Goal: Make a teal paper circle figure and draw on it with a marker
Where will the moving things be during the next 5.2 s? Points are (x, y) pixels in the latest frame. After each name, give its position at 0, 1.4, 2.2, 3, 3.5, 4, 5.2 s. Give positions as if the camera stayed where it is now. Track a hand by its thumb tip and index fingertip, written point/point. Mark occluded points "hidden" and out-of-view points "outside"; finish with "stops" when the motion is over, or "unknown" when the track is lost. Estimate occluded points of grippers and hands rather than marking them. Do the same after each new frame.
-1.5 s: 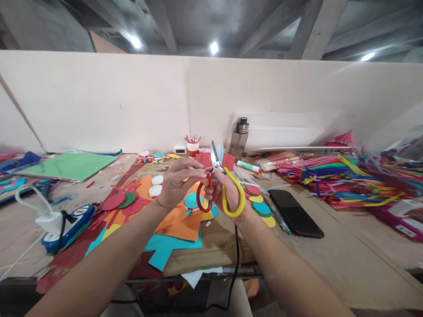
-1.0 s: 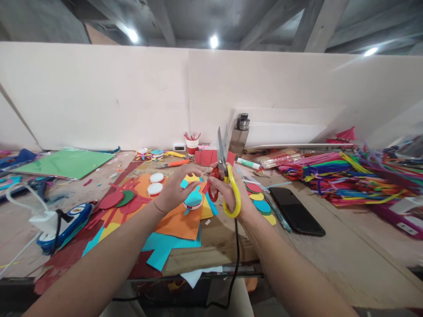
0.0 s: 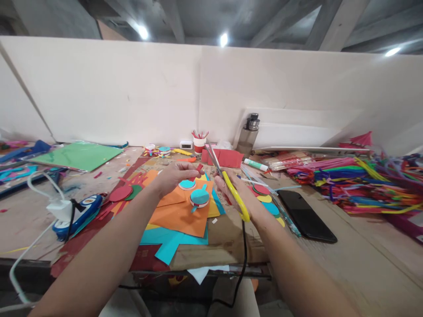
yellow and red scissors: (223, 176) (215, 185) (222, 175) (237, 173) (235, 174) (226, 176) (233, 173)
small red paper piece: (200, 167) (192, 166) (206, 186) (212, 174) (212, 176) stops
left hand: (199, 173)/(196, 177) (193, 171)/(189, 175) (205, 189)/(204, 191) (217, 182)/(216, 176) (213, 175)/(208, 176) (212, 179)/(207, 180) (213, 179)/(207, 183)
right hand: (214, 179)/(215, 181) (206, 191)/(214, 198) (207, 184)/(213, 169) (221, 173)/(230, 167) (218, 176)/(228, 169) (211, 181)/(220, 171) (218, 175)/(225, 167)

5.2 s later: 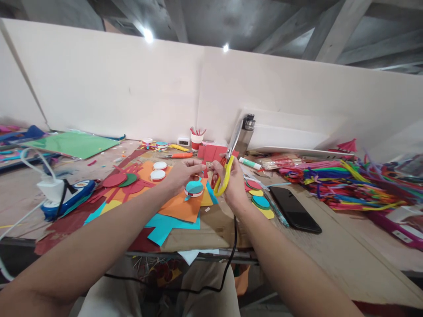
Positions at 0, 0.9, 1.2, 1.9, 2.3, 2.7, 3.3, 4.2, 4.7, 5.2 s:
yellow and red scissors: (227, 161) (222, 162) (225, 162) (222, 162) (223, 165) (221, 164) (221, 164) (209, 174) stops
small red paper piece: (205, 165) (210, 176) (210, 173) (205, 167) (206, 167) (205, 167) (204, 167) (178, 145) stops
left hand: (208, 167)/(203, 171) (211, 176)/(207, 181) (212, 178)/(208, 180) (206, 165)/(202, 167) (205, 163)/(201, 166) (206, 164)/(202, 168) (206, 166)/(203, 170) (179, 145)/(179, 146) stops
right hand: (214, 161)/(220, 157) (207, 169)/(215, 159) (211, 165)/(219, 157) (207, 167)/(215, 159) (213, 159)/(215, 162) (209, 162)/(214, 160) (207, 168)/(214, 159) (200, 178)/(207, 184) (199, 181)/(207, 188) (198, 180)/(206, 187)

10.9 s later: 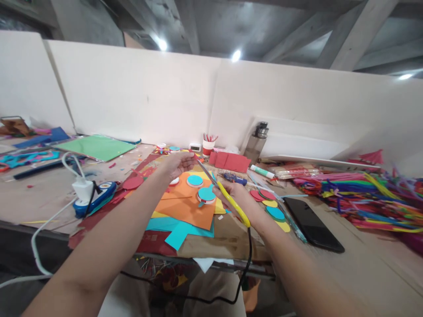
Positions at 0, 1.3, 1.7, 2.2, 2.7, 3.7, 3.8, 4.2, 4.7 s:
yellow and red scissors: (219, 187) (227, 194) (227, 197) (234, 210) stops
small red paper piece: (195, 157) (205, 174) (209, 173) (213, 171) (211, 170) (216, 179) (216, 181) (221, 180) (218, 188)
left hand: (193, 155)/(193, 155) (209, 180)/(204, 179) (212, 179)/(207, 179) (216, 176)/(209, 179) (215, 175)/(208, 179) (220, 176)/(212, 181) (219, 175)/(212, 181) (208, 191)/(200, 191) (209, 199)/(205, 187)
right hand: (211, 190)/(221, 199) (229, 197)/(229, 192) (229, 201)/(230, 195) (212, 180)/(215, 180) (209, 176)/(214, 179) (215, 179)/(218, 182) (214, 180)/(217, 183) (222, 184)/(223, 186) (222, 190)/(221, 190)

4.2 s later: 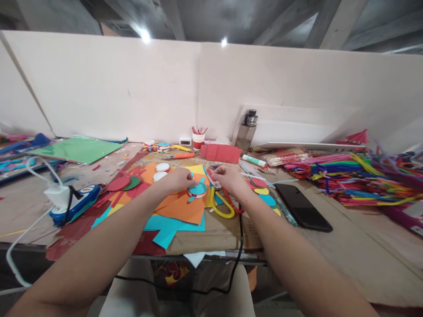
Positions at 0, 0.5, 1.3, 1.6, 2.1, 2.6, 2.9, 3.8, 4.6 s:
small red paper piece: (210, 172) (208, 180) (199, 185) (199, 188) (201, 192) stops
round paper figure with teal strips: (197, 193) (198, 193) (192, 167) (195, 169) (197, 168) (197, 169) (191, 165) (189, 162) (192, 164)
teal paper circle: (198, 189) (199, 189) (192, 164) (195, 166) (199, 167) (203, 167) (209, 163) (193, 186) (193, 186)
blue hot glue gun: (229, 169) (229, 169) (229, 169) (229, 169) (229, 169) (229, 169) (228, 170) (224, 171) (231, 158)
left hand: (198, 184)/(190, 185) (200, 192)/(195, 181) (194, 158)/(194, 163) (196, 161)/(196, 162) (202, 161)/(198, 162) (195, 156)/(205, 161) (187, 152)/(194, 158) stops
right hand: (212, 176)/(213, 178) (213, 182)/(212, 182) (203, 187)/(203, 188) (202, 191)/(201, 189) (200, 176)/(206, 157) (200, 176)/(203, 160) (206, 166)/(205, 163) (224, 178)/(228, 175) (231, 166)/(231, 168)

